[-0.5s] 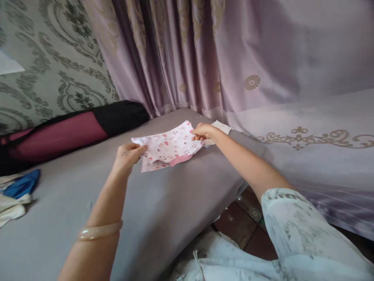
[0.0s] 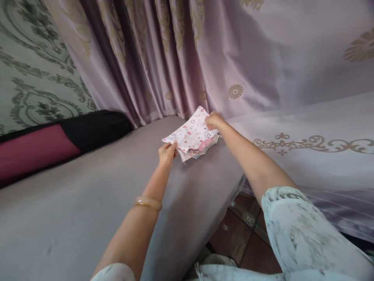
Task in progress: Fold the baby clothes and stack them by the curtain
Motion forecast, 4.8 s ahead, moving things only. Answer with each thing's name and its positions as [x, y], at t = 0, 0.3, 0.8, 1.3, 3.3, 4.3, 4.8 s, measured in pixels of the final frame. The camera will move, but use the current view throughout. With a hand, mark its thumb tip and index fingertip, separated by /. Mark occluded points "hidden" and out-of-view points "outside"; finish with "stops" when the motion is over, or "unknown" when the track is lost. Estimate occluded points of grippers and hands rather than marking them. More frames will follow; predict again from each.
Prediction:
white baby shirt with pink print and pink collar: [193, 135] [198, 135] [197, 139] [197, 140] [194, 143] stops
left hand: [178, 143]/[175, 146] [187, 143]/[185, 144] [188, 147]/[186, 148] [188, 149]/[187, 147] [80, 233]/[85, 234] unknown
right hand: [203, 123]/[206, 122] [209, 125]/[210, 125] [209, 129]/[210, 128] [209, 130]/[209, 127] [166, 150]/[164, 143] [89, 210]/[88, 213] [89, 211]/[87, 214]

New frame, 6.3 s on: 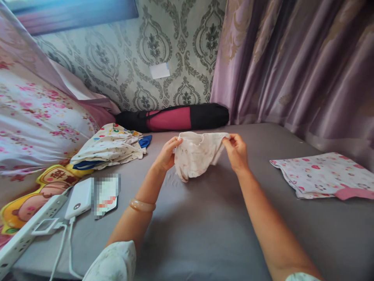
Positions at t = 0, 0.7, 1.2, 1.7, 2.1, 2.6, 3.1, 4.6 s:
cream long-sleeved baby shirt: [196, 153] [230, 162] [223, 164] [216, 166] [216, 165] [207, 159] [193, 172] [211, 132]
left hand: [184, 140]/[183, 143] [210, 170]/[207, 162] [197, 159]/[195, 158] [198, 153]/[192, 155] [199, 151]/[194, 157] [180, 149]/[178, 149] [149, 119]/[149, 123] [179, 110]/[175, 111]
right hand: [222, 138]/[223, 139] [243, 144]/[244, 147] [248, 148]/[243, 148] [230, 155]/[227, 151] [232, 148]/[246, 155] [229, 144]/[249, 148] [242, 121]/[247, 122] [237, 108]/[239, 113]

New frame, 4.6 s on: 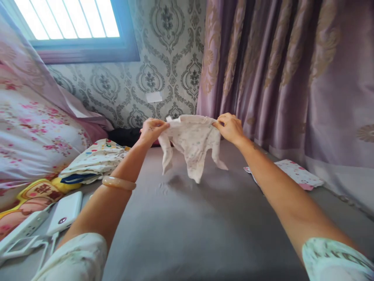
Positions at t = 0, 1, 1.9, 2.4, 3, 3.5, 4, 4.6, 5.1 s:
cream long-sleeved baby shirt: [194, 142] [189, 151] [191, 203] [189, 195] [188, 191] [188, 191] [188, 189] [190, 185] [187, 183]
left hand: [171, 126]/[168, 127] [160, 128]/[159, 130] [172, 166]/[171, 169] [170, 162]/[170, 164] [172, 161]/[172, 160] [179, 158]/[178, 160] [178, 157]/[178, 157] [191, 159]/[191, 158] [203, 163]/[205, 164]
right hand: [211, 126]/[214, 129] [213, 127]/[216, 132] [205, 165]/[207, 168] [201, 161]/[203, 162] [199, 159]/[200, 158] [193, 158]/[194, 158] [193, 157]/[194, 157] [225, 166]/[225, 169] [225, 182]/[227, 183]

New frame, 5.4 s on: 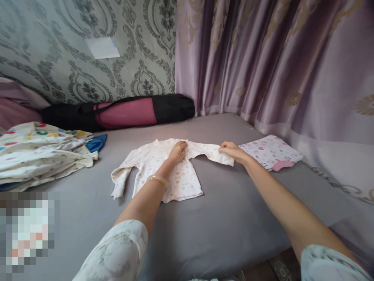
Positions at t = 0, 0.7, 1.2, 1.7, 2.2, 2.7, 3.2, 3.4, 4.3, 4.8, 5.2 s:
left hand: [184, 148]/[189, 145] [190, 149]/[190, 144] [189, 151]/[190, 144] [190, 150]/[190, 144] [184, 149]/[185, 144] [138, 167]/[139, 159] [113, 181]/[113, 185] [121, 180]/[118, 185] [117, 178]/[113, 174] [106, 190]/[117, 179] [102, 183]/[96, 184]
right hand: [219, 151]/[220, 150] [231, 149]/[228, 145] [188, 147]/[189, 142] [204, 150]/[207, 145] [196, 149]/[196, 142] [168, 147]/[172, 140] [159, 148]/[157, 141] [147, 151]/[142, 148] [140, 153]/[140, 149] stops

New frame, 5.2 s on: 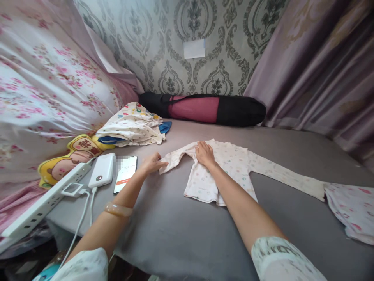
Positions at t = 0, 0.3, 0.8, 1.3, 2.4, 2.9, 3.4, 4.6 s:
left hand: [167, 162]/[161, 161] [165, 156]/[160, 155] [156, 146]/[153, 144] [167, 146]/[164, 144] [191, 187]/[185, 188] [188, 184]/[183, 178] [195, 163]/[193, 165] [194, 162]/[197, 158]
right hand: [197, 148]/[197, 143] [197, 148]/[197, 143] [192, 149]/[195, 143] [200, 153]/[201, 144] [256, 203]/[259, 207] [257, 202]/[259, 203] [245, 175]/[244, 177] [247, 173]/[248, 177]

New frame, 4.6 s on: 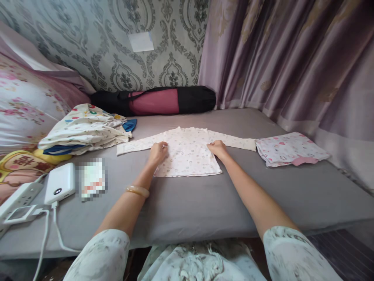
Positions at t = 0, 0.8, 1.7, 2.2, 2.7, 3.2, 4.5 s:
left hand: [164, 149]/[167, 145] [183, 154]/[180, 146] [187, 165]/[183, 154] [188, 161]/[183, 151] [187, 161]/[182, 152] [184, 160]/[175, 151] unknown
right hand: [208, 146]/[209, 149] [188, 153]/[190, 144] [189, 161]/[188, 152] [188, 139]/[193, 133] [189, 136]/[192, 130] [172, 138]/[173, 132] [193, 135]/[198, 130]

